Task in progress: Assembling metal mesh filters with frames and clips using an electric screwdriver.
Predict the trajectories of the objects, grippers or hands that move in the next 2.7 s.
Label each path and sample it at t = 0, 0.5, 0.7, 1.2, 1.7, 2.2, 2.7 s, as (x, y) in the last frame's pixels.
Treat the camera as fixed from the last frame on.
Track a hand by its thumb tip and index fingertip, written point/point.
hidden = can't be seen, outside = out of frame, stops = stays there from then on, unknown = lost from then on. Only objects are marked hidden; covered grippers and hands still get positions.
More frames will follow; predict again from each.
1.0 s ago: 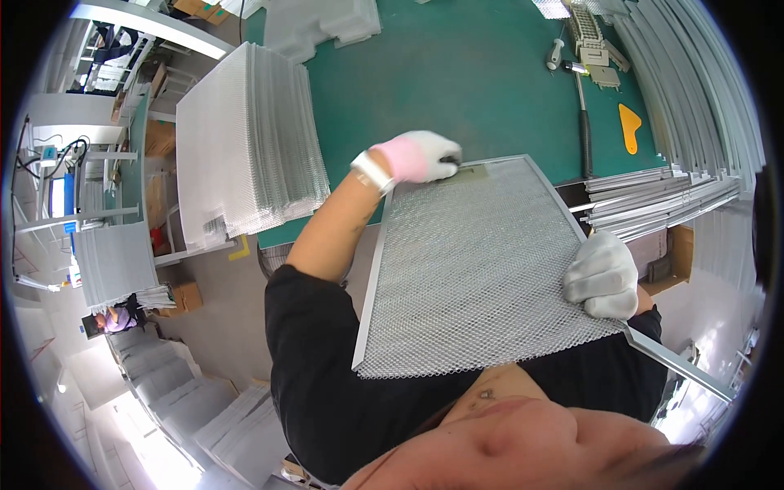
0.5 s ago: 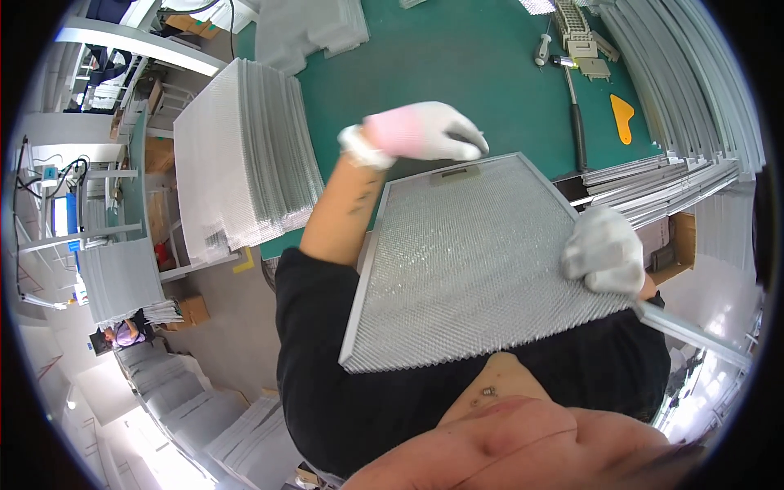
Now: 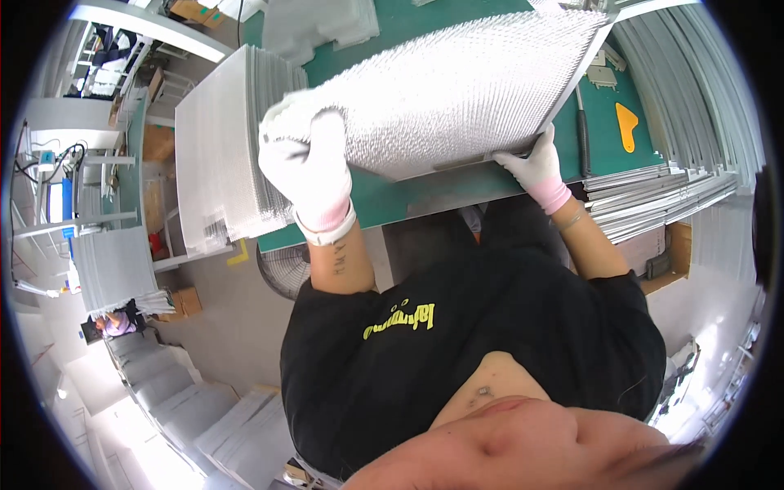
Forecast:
metal mesh filter with partial aluminum frame: (453, 108) (438, 105) (447, 124) (491, 255) (488, 257) (485, 256) (440, 144)
left hand: (330, 116)/(318, 104) (334, 103)/(322, 93) (331, 139)/(332, 130) (425, 226)/(440, 195) (423, 206)/(434, 184) (396, 193)/(405, 169) (319, 181)/(319, 171)
right hand: (496, 151)/(532, 109) (531, 122)/(536, 92) (608, 61)/(588, 48) (612, 288)/(614, 275) (611, 278)/(608, 276) (618, 285)/(608, 269) (599, 109)/(585, 87)

